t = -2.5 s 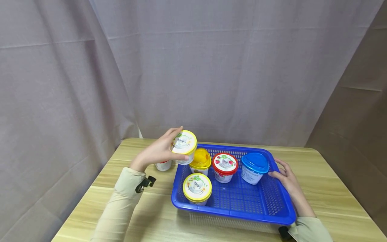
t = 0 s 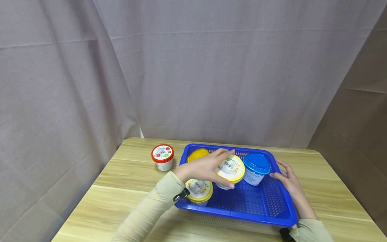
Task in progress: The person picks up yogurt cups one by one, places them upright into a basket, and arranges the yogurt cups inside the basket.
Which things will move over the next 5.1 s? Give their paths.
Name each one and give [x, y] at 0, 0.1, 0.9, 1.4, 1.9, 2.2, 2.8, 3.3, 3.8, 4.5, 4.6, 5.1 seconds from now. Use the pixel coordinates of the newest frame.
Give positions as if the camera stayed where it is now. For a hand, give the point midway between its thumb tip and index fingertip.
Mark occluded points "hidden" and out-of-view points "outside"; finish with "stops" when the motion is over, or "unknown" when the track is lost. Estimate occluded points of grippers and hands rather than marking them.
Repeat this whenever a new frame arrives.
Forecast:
white yogurt cup with yellow-rimmed lid: [230, 172] [230, 173] [231, 175] [229, 178] [229, 181] [228, 183] [228, 187] [228, 187] [228, 188] stops
left hand: [240, 167] [241, 168] [242, 172] [242, 175] [240, 178] [239, 180] [239, 184] [238, 186] stops

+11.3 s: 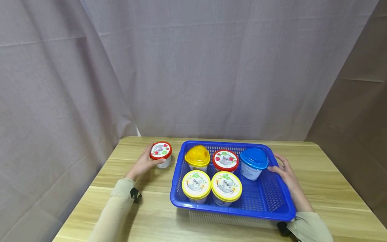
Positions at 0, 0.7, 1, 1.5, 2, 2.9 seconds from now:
strawberry yogurt cup with red-rimmed lid: [161, 155] [161, 154] [161, 154] [161, 153] [161, 142] [186, 129]
left hand: [166, 150] [166, 151] [166, 151] [166, 150] [166, 138] [190, 127]

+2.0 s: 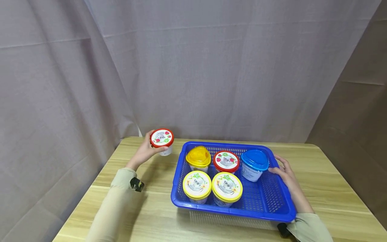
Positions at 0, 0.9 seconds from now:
strawberry yogurt cup with red-rimmed lid: [163, 142] [187, 130]
left hand: [167, 139] [191, 127]

